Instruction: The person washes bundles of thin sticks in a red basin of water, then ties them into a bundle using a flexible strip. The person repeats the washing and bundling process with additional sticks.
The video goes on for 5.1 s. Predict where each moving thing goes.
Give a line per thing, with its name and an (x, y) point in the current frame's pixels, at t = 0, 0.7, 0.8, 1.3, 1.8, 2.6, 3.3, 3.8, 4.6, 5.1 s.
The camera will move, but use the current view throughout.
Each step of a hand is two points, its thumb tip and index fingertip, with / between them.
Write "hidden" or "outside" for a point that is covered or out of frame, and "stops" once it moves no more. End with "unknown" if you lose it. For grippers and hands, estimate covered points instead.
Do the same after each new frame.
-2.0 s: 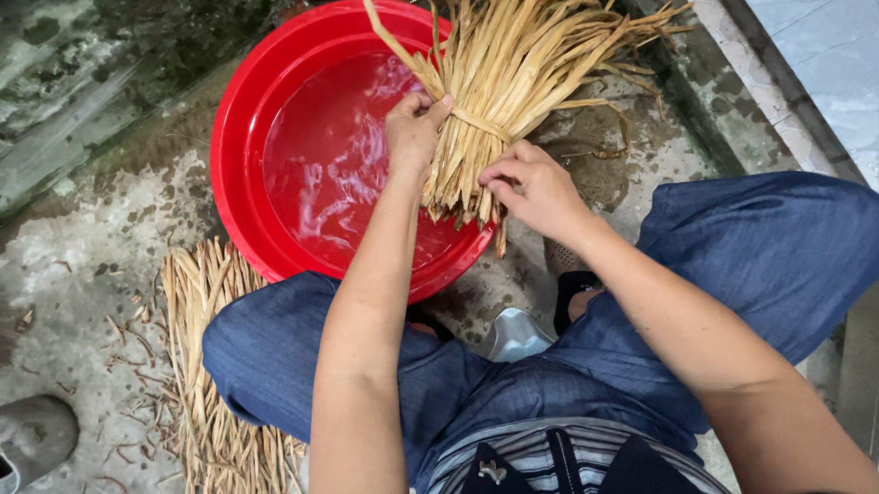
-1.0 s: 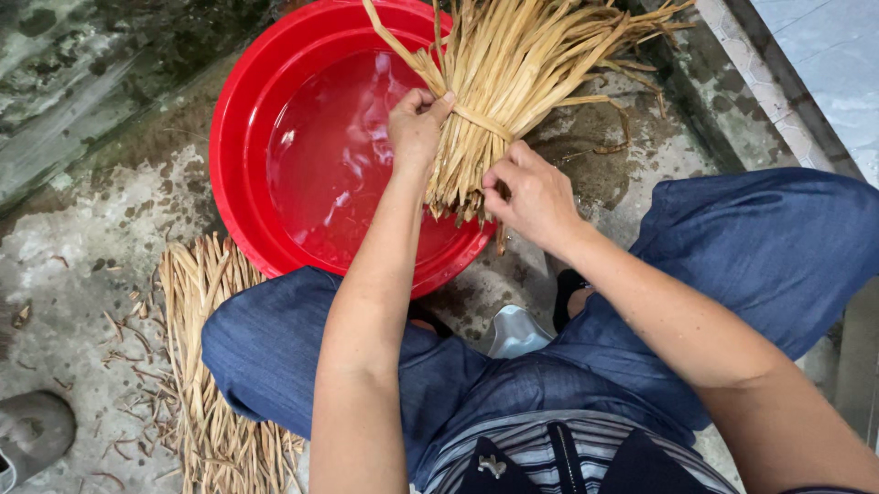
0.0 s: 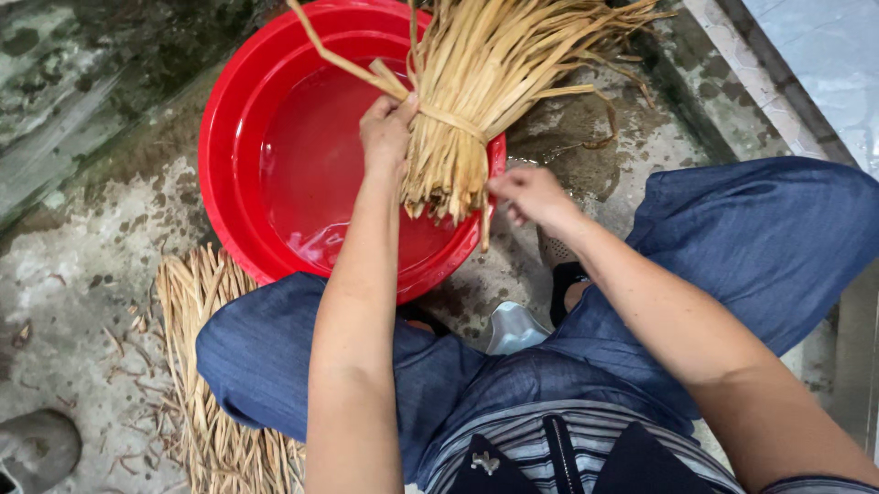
bundle of dried straw-colored stalks: (474, 82) (464, 83) (463, 86) (463, 84) (463, 78) (470, 66) (520, 43) (508, 95) stops
long flexible binding strip: (423, 108) (407, 117) (406, 118) (409, 116) (411, 115) (422, 111) (453, 78) (440, 73) (438, 79) (447, 80)
left hand: (415, 93)/(416, 99) (396, 98)/(401, 98) (397, 98)/(401, 98) (399, 92)/(403, 96) (402, 95)/(407, 96) (414, 98)/(416, 94) (468, 91)/(465, 79) (477, 120)/(441, 86) (450, 108)/(446, 105) (470, 119)/(453, 109)
right hand: (493, 184)/(490, 193) (474, 189)/(479, 193) (472, 191)/(477, 196) (466, 215)/(473, 220) (503, 107)/(506, 105) (530, 18)/(534, 22) (459, 96)/(445, 62) (449, 92)/(444, 78) (454, 107)/(439, 84) (453, 86)/(446, 91)

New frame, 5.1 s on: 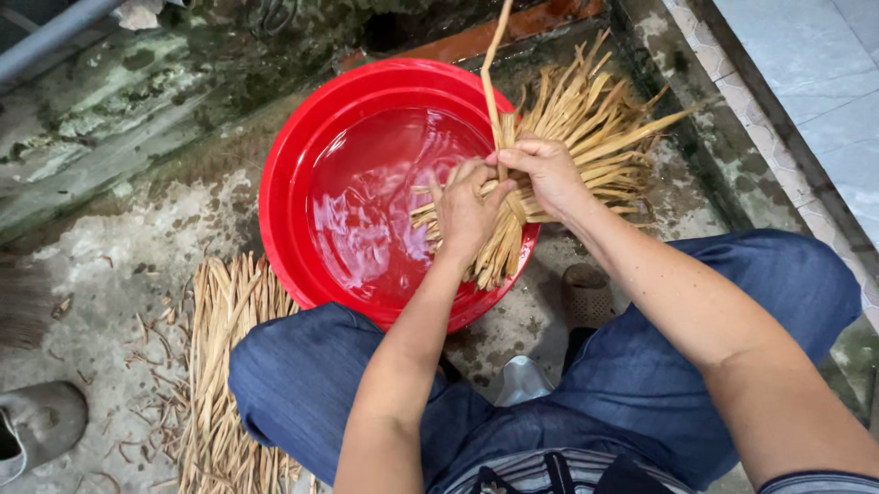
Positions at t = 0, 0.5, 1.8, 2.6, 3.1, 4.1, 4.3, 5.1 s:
long flexible binding strip: (499, 148) (505, 114) (512, 183) (506, 194) (513, 202) (520, 212) (515, 214) (511, 215)
left hand: (514, 185)/(500, 174) (509, 181)/(505, 174) (508, 188)/(512, 177) (499, 183)/(497, 178) (509, 204)/(499, 192) (515, 223)/(522, 202) (514, 221)/(520, 205) (490, 209)/(469, 186)
right hand: (503, 154)/(496, 157) (505, 174)/(484, 160) (509, 194)/(520, 202) (523, 181)/(533, 181) (518, 211)/(524, 201) (525, 217)/(527, 214) (525, 225)/(530, 217) (533, 240)/(525, 199)

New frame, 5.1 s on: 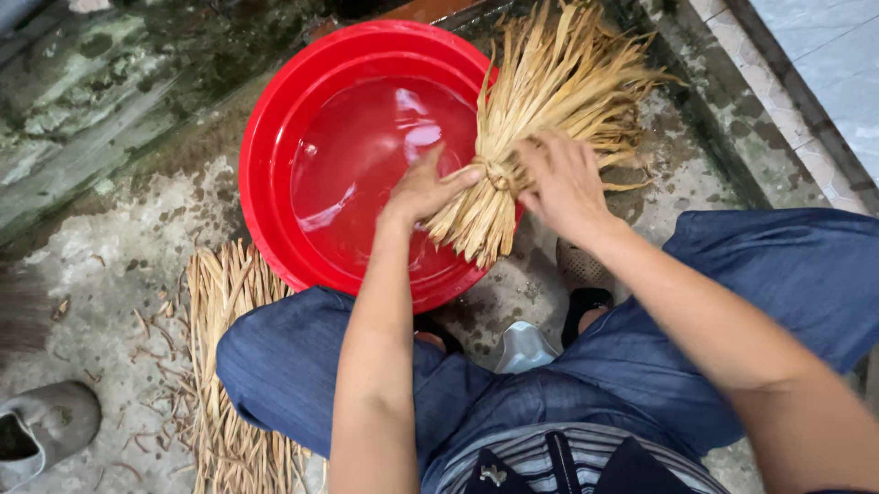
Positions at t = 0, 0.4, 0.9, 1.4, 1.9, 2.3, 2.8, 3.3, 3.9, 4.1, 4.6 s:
bundle of dried straw-colored stalks: (525, 134) (516, 135) (542, 104) (566, 115) (563, 124) (574, 147) (548, 139) (545, 145) (535, 140) (539, 138) (492, 115)
long flexible binding strip: (497, 176) hidden hidden hidden hidden hidden hidden hidden hidden hidden (474, 96)
left hand: (475, 172)/(453, 150) (406, 120)/(457, 133) (533, 184)/(509, 92) (583, 144)/(502, 32) (567, 129)/(484, 21) (568, 117)/(545, 78) (542, 124)/(473, 3) (530, 99)/(500, 47) (511, 121)/(493, 82) (510, 110)/(489, 103) (408, 64)/(389, 24)
right hand: (520, 200)/(510, 157) (513, 190)/(496, 122) (555, 162)/outside (535, 190)/outside (514, 132)/(525, 23) (491, 135)/(493, 77) (471, 83)/(457, 48) (422, 65)/(439, 57) (411, 96)/(418, 47) (431, 109)/outside (540, 69)/(546, 70)

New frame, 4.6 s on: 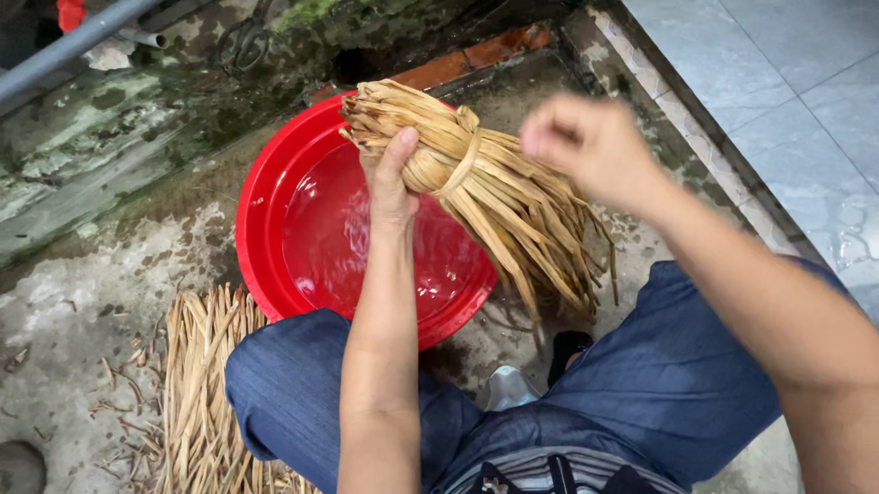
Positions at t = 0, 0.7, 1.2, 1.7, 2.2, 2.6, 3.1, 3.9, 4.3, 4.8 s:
bundle of dried straw-colored stalks: (481, 176) (462, 173) (433, 168) (512, 197) (543, 232) (518, 214) (540, 231) (556, 237) (541, 240) (525, 237)
long flexible binding strip: (466, 159) (454, 163) (408, 153) (531, 224) (553, 262) (523, 218) (540, 228) (564, 241) (548, 263) (532, 254)
long flexible binding strip: hidden hidden hidden (735, 48) (477, 148) (514, 100) (471, 168) (532, 184) (526, 222) (511, 209)
left hand: (410, 132)/(393, 100) (399, 122)/(382, 102) (349, 118)/(338, 102) (495, 193)/(483, 109) (542, 221)/(507, 89) (511, 168)/(481, 109) (516, 167)/(497, 119) (499, 185)/(500, 167) (482, 194)/(482, 178) (449, 181)/(455, 183)
right hand: (522, 141)/(527, 142) (493, 226)/(503, 217) (536, 261)/(543, 258) (743, 64)/(734, 44) (545, 126)/(512, 121) (606, 113)/(595, 90) (501, 227)/(493, 215) (487, 176)/(499, 156) (461, 160)/(466, 165) (547, 207)/(541, 181)

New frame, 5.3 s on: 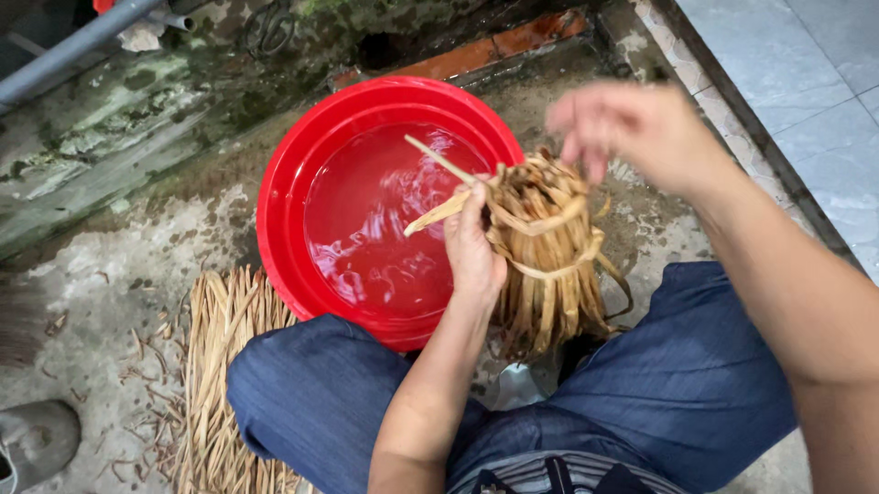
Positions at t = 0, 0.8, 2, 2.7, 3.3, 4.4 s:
bundle of dried straw-colored stalks: (544, 250) (523, 262) (527, 260) (537, 262) (532, 268) (527, 268)
long flexible binding strip: (555, 273) (535, 283) (539, 273) (544, 272) (535, 273) hidden
long flexible binding strip: (530, 228) (511, 225) (518, 208) (528, 208) (521, 206) (517, 201)
left hand: (476, 186)/(481, 182) (440, 199)/(469, 188) (510, 231)/(483, 192) (523, 227)/(497, 219) (469, 215)/(489, 235) (540, 249)/(541, 248)
right hand: (556, 140)/(539, 135) (510, 126)/(499, 135) (492, 120)/(484, 142) (508, 136)/(497, 150) (519, 125)/(524, 141) (552, 129)/(544, 143)

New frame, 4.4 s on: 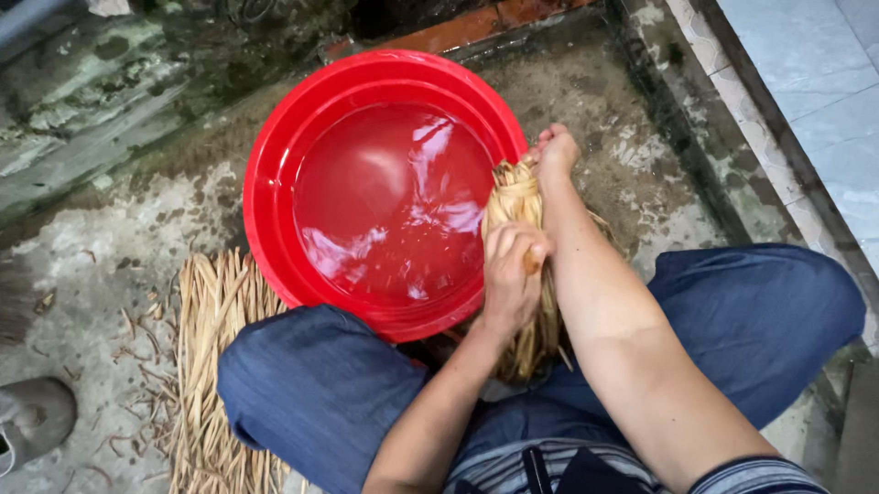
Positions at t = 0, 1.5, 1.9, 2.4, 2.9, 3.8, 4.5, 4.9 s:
left hand: (538, 245)/(540, 244) (523, 212)/(517, 184) (526, 206)/(539, 185) (526, 199)/(525, 190) (519, 200)/(510, 195) (513, 209)/(516, 198) (516, 215)/(515, 210) (514, 217)/(515, 214)
right hand: (556, 110)/(547, 125) (521, 198)/(534, 197) (534, 197)/(540, 198) (536, 192)/(537, 195) (540, 190)/(538, 194) (525, 193)/(528, 185) (521, 188)/(525, 185) (529, 176)/(533, 173)

